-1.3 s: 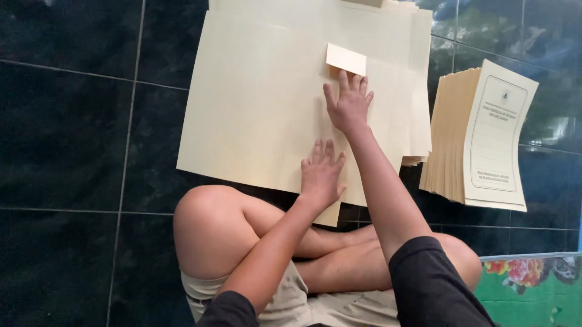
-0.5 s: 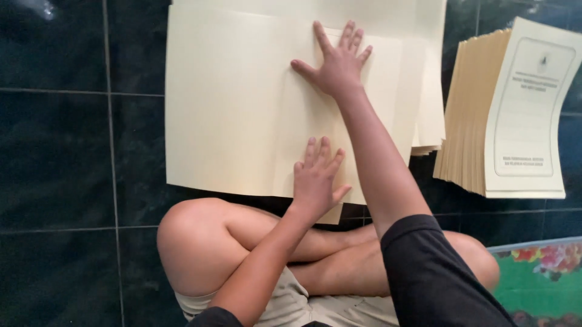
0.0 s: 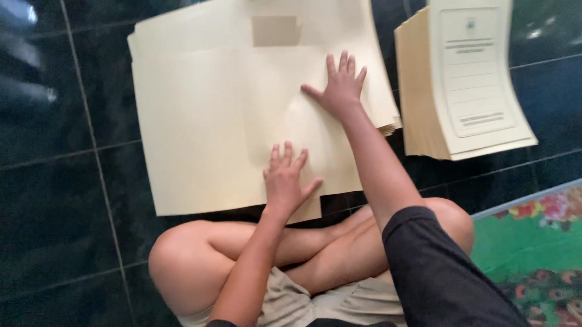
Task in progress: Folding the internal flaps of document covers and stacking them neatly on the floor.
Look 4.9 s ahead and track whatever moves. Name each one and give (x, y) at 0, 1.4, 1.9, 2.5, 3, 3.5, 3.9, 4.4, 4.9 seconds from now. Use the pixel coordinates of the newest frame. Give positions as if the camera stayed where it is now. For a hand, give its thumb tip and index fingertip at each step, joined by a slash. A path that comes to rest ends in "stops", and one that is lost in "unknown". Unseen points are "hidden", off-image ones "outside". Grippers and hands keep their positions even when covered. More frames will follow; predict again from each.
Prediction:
cream document cover with flaps: (257, 127) (256, 89) (251, 77) (236, 78) stops
cream document cover with flaps: (475, 73) (475, 73) (475, 73) (475, 73) (475, 73) (465, 90) (451, 87) (342, 88) (316, 98)
left hand: (318, 180)/(304, 150) (286, 177)/(285, 153) (302, 164)/(292, 134) (342, 167)/(348, 161) (448, 144)/(443, 146) (461, 130)/(445, 137) (431, 128)/(425, 127) (298, 166)/(299, 158) (317, 210)/(269, 169)
right hand: (302, 88)/(332, 55) (381, 147)/(379, 138) (355, 141)/(366, 125) (431, 131)/(426, 127) (499, 136)/(491, 134) (494, 114)/(481, 117) (490, 115)/(480, 119) (410, 136)/(429, 122) (369, 144)/(358, 129)

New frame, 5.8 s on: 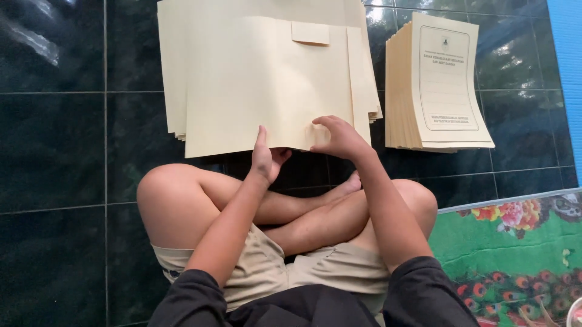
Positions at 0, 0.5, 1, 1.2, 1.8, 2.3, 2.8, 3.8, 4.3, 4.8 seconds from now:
cream document cover with flaps: (277, 86) (276, 85) (278, 81) (278, 82) (277, 80) (275, 82) (273, 82) (281, 97) (281, 88) (275, 100)
left hand: (258, 122)/(281, 127) (285, 130)/(293, 134) (277, 126)/(290, 127) (277, 127)/(289, 126) (273, 126)/(282, 134) (324, 157)/(317, 143) (331, 144)/(347, 123) (334, 168)/(353, 157) (346, 174)/(356, 145) (306, 154)/(305, 120)
right hand: (309, 153)/(315, 124) (314, 144)/(320, 119) (309, 157)/(317, 129) (317, 152)/(318, 129) (361, 126)/(364, 109) (378, 115)/(391, 99) (363, 109)/(359, 91) (382, 72)/(389, 67) (367, 94)/(378, 73) (312, 79)/(322, 70)

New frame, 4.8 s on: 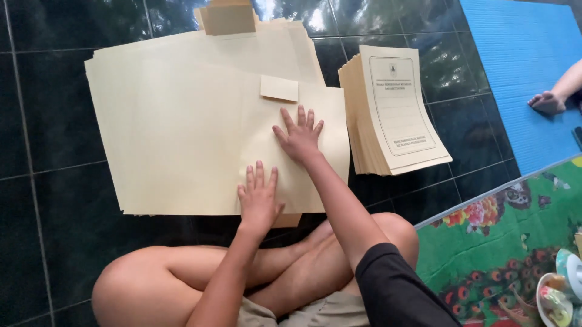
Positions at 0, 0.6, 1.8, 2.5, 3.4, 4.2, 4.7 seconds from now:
cream document cover with flaps: (236, 145) (242, 150) (236, 133) (233, 135) (215, 113) (196, 113) (196, 113)
left hand: (282, 205)/(275, 170) (283, 200)/(274, 166) (265, 215)/(276, 169) (261, 205)/(257, 175) (258, 179)/(261, 155) (289, 178)/(288, 168) (381, 177)/(382, 173)
right hand: (274, 126)/(283, 112) (259, 90)/(271, 72) (305, 150)/(305, 134) (355, 167)/(361, 137) (332, 130)/(329, 114) (346, 141)/(347, 126) (414, 154)/(410, 148)

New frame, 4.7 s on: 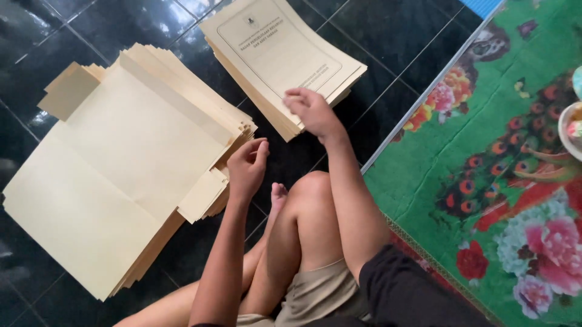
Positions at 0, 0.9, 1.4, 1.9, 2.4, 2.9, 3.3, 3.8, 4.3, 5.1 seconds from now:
cream document cover with flaps: (282, 56) (282, 59) (245, 81) (163, 150) (165, 164) (152, 161) (113, 184) (113, 197) (105, 196) (108, 195)
left hand: (265, 145)/(266, 140) (288, 115)/(284, 130) (238, 148)/(237, 138) (161, 232)/(158, 221) (188, 247)/(137, 242) (194, 239)/(144, 234) (158, 246)/(176, 244) (155, 246)/(187, 236) (142, 251)/(159, 244) (167, 235)/(172, 230)
right hand: (284, 99)/(286, 91) (325, 61)/(310, 64) (288, 76)/(293, 72) (199, 163)/(213, 134) (209, 178)/(225, 155) (177, 177)/(176, 165) (161, 228)/(158, 206) (175, 222)/(174, 206) (200, 237)/(188, 213) (190, 238)/(163, 212)

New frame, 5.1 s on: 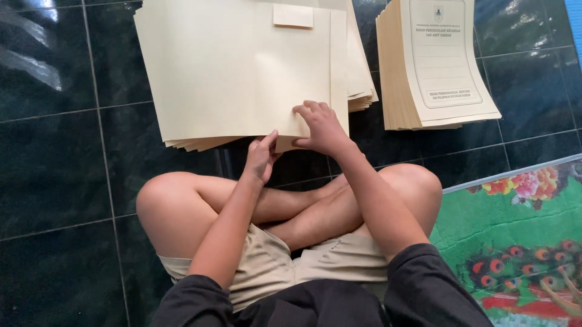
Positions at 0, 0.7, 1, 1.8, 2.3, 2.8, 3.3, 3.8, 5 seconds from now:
cream document cover with flaps: (252, 71) (253, 72) (254, 77) (237, 71) (265, 96) (251, 73) (243, 87) (241, 99) (253, 103)
left hand: (278, 130)/(276, 131) (282, 141)/(281, 151) (282, 141)/(272, 158) (307, 140)/(318, 122) (328, 186)/(340, 168) (318, 139)/(330, 121) (330, 155)/(331, 134) (296, 142)/(284, 118) (300, 148)/(288, 123)
right hand: (297, 145)/(294, 111) (325, 119)/(345, 102) (351, 112)/(354, 103) (335, 98)/(328, 87) (373, 73)/(366, 73) (334, 80)/(335, 72) (345, 132)/(352, 107) (291, 116)/(300, 97) (259, 76)/(270, 54)

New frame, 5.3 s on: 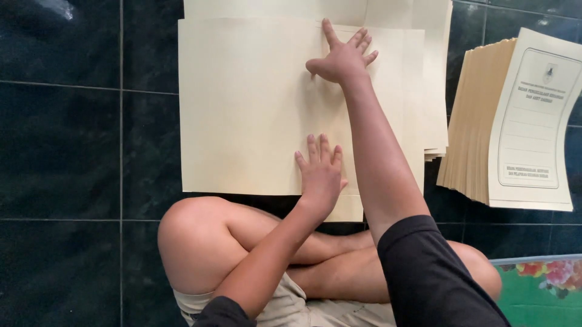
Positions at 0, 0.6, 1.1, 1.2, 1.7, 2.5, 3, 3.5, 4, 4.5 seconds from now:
cream document cover with flaps: (300, 107) (298, 108) (301, 106) (299, 106) (302, 106) (290, 109) (290, 111) (299, 117) (302, 119) (304, 113)
left hand: (343, 180)/(335, 147) (342, 181)/(335, 147) (343, 178)/(335, 144) (343, 178)/(334, 143) (322, 175)/(317, 136) (331, 175)/(316, 138) (335, 188)/(316, 142) (326, 208)/(321, 143) (306, 188)/(317, 149) (311, 185)/(323, 150)
right hand: (316, 73)/(328, 23) (321, 67)/(350, 26) (317, 52)/(360, 25) (315, 52)/(358, 25) (315, 53)/(331, 21) (366, 80)/(395, 56) (381, 141)/(389, 120) (388, 200)/(390, 179) (399, 197)/(414, 181) (406, 188)/(413, 174)

